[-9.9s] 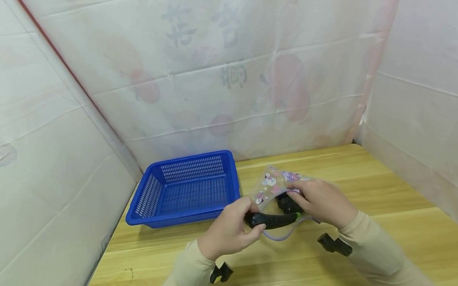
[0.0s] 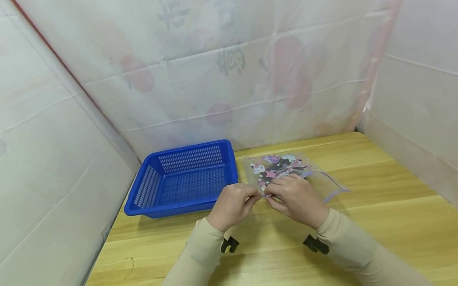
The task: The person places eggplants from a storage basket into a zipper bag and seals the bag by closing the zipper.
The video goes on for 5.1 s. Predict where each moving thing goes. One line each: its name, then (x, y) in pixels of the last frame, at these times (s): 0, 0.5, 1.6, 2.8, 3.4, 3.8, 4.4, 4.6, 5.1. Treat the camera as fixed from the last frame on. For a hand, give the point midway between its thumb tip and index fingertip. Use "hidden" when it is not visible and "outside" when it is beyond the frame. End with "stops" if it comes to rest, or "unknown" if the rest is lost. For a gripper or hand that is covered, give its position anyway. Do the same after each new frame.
left hand: (268, 199) (267, 198) (264, 197) (264, 194) (263, 193) (263, 191) (261, 189) stops
right hand: (274, 198) (277, 197) (286, 193) (303, 185) (311, 181) (314, 179) (317, 177) (319, 175) (330, 173)

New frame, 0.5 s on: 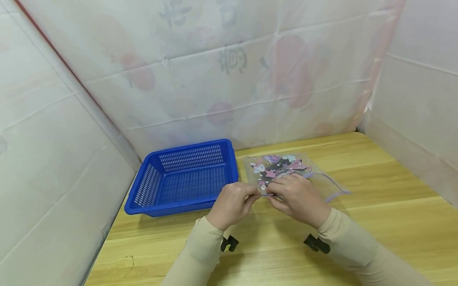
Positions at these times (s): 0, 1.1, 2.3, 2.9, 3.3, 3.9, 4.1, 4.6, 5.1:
left hand: (267, 198) (264, 197) (264, 194) (263, 193) (263, 191) (261, 189) stops
right hand: (277, 197) (286, 193) (303, 186) (311, 182) (314, 180) (317, 178) (319, 175) (330, 173) (340, 171)

